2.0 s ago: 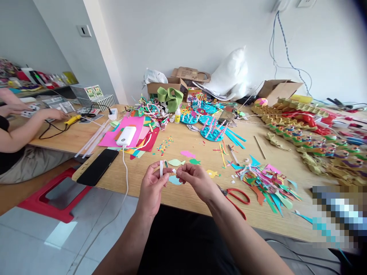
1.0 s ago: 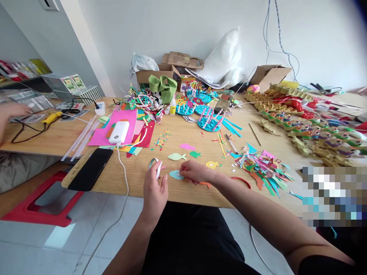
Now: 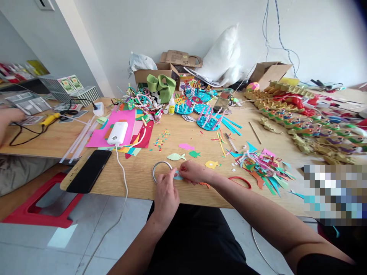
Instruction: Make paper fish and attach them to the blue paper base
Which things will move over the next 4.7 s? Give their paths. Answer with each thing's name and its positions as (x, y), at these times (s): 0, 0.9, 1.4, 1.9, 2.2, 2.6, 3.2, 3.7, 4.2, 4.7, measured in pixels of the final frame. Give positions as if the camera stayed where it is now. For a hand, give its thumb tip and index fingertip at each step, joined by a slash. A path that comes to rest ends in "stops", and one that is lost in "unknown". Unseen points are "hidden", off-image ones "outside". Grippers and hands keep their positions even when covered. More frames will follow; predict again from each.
white tape roll: (162, 172) (163, 173) (162, 171) (182, 145) (194, 144) (193, 146) (198, 145) (191, 145) (196, 147) (195, 147)
red-handled scissors: (238, 182) (238, 182) (238, 182) (238, 182) (238, 182) (238, 182) (238, 182) (234, 190) (237, 173) (218, 165)
left hand: (169, 186)/(177, 168) (171, 187)/(178, 170) (173, 182)/(175, 168) (189, 152)/(190, 146) (202, 152)/(205, 148) (201, 152)/(202, 149) (207, 147)/(201, 148) (199, 142)/(192, 144) (204, 142)/(199, 146) (205, 145)/(202, 148)
right hand: (181, 176)/(184, 181) (186, 184)/(179, 175) (184, 178)/(181, 172) (212, 154)/(207, 158) (208, 144)/(205, 147) (207, 147)/(205, 152) (210, 143)/(207, 146) (233, 188)/(236, 186) (238, 173)/(237, 176) (209, 167)/(215, 173)

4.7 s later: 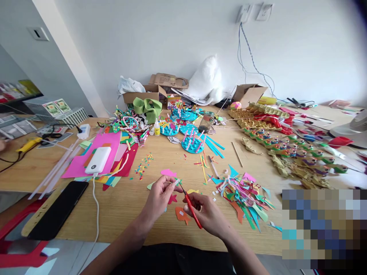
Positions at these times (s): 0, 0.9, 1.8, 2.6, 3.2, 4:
white tape roll: (169, 183) (171, 184) (163, 177) (162, 177) (162, 178) (155, 176)
red-handled scissors: (190, 205) (191, 205) (194, 197) (195, 176) (198, 173) (198, 173)
left hand: (177, 182)/(176, 183) (179, 185)/(179, 185) (176, 180)/(175, 180) (171, 174)/(170, 176) (168, 173)/(170, 176) (166, 176)/(167, 175)
right hand: (182, 207)/(189, 212) (183, 203)/(190, 212) (191, 197)/(192, 194) (197, 178)/(199, 178) (172, 176)/(173, 179) (170, 176)/(173, 181)

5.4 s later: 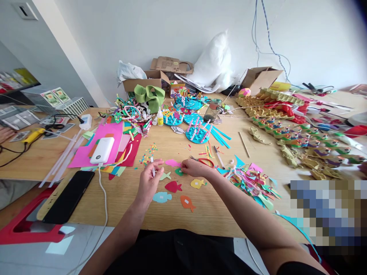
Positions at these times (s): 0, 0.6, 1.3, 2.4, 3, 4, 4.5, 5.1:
white tape roll: (153, 167) (160, 166) (162, 166) (161, 171) (167, 171) (166, 170) (166, 169) (168, 172)
red-handled scissors: (203, 162) (203, 162) (203, 162) (203, 162) (203, 162) (201, 164) (191, 167) (183, 183)
left hand: (164, 168)/(164, 163) (169, 172)/(172, 166) (169, 176)/(177, 167) (168, 175)/(171, 173) (173, 177)/(169, 165) (170, 168)/(166, 169) stops
right hand: (183, 170)/(185, 173) (184, 170)/(183, 172) (183, 170)/(182, 171) (180, 169)/(184, 171) (171, 168)/(172, 170) (208, 164)/(205, 164) (188, 169)/(192, 170) (174, 184)/(184, 185)

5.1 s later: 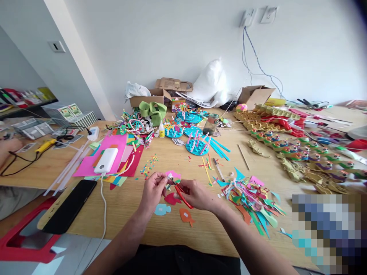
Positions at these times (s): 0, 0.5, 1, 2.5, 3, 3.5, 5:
white tape roll: (167, 182) (167, 182) (167, 182) (156, 173) (157, 177) (156, 177) (143, 177)
red-handled scissors: (181, 193) (181, 193) (181, 193) (182, 197) (193, 173) stops
left hand: (169, 177)/(167, 179) (170, 177)/(168, 179) (171, 178)/(168, 179) (167, 178)/(166, 178) (163, 175)/(163, 174) (163, 178)/(165, 176) (153, 184)/(155, 180)
right hand: (173, 194)/(183, 196) (173, 194)/(183, 197) (172, 193)/(183, 197) (181, 196)/(185, 192) (192, 172)/(194, 173) (166, 175)/(168, 180) (175, 197)/(173, 196)

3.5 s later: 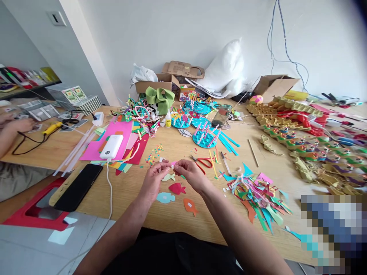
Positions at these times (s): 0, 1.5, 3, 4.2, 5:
white tape roll: (162, 167) (148, 165) (170, 168) (173, 171) (173, 170)
red-handled scissors: (201, 163) (201, 163) (201, 163) (197, 165) (190, 181)
small white tape piece: (173, 166) hidden (177, 188) stops
left hand: (170, 169)/(171, 166) (158, 173)/(161, 169) (173, 171)/(170, 166) (175, 168)/(171, 168) (176, 166)/(173, 167)
right hand: (173, 166)/(175, 171) (179, 187)/(177, 186) (176, 166)/(176, 170) (201, 163)/(202, 164) (183, 183)/(191, 185)

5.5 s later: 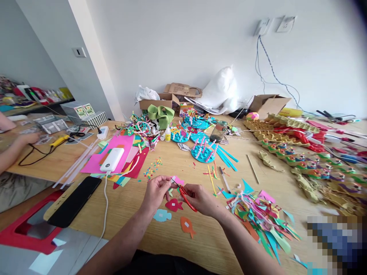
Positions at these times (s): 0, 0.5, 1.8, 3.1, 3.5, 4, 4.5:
white tape roll: (170, 185) (171, 184) (157, 172) (152, 177) (147, 178) (138, 182) (143, 184)
red-handled scissors: (186, 196) (187, 196) (189, 198) (198, 180) stops
small white tape piece: hidden hidden (168, 177) (162, 178) (163, 179) (163, 190) (163, 190)
left hand: (174, 181)/(171, 182) (174, 181)/(172, 181) (169, 177)/(168, 178) (161, 179)/(161, 177) (157, 181)/(158, 177) (148, 196)/(157, 193) (150, 200)/(160, 196)
right hand: (177, 197)/(188, 201) (180, 196)/(192, 201) (187, 196)/(191, 193) (162, 178)/(165, 183) (163, 179)/(165, 182) (165, 190)/(164, 192) (165, 190)/(164, 193)

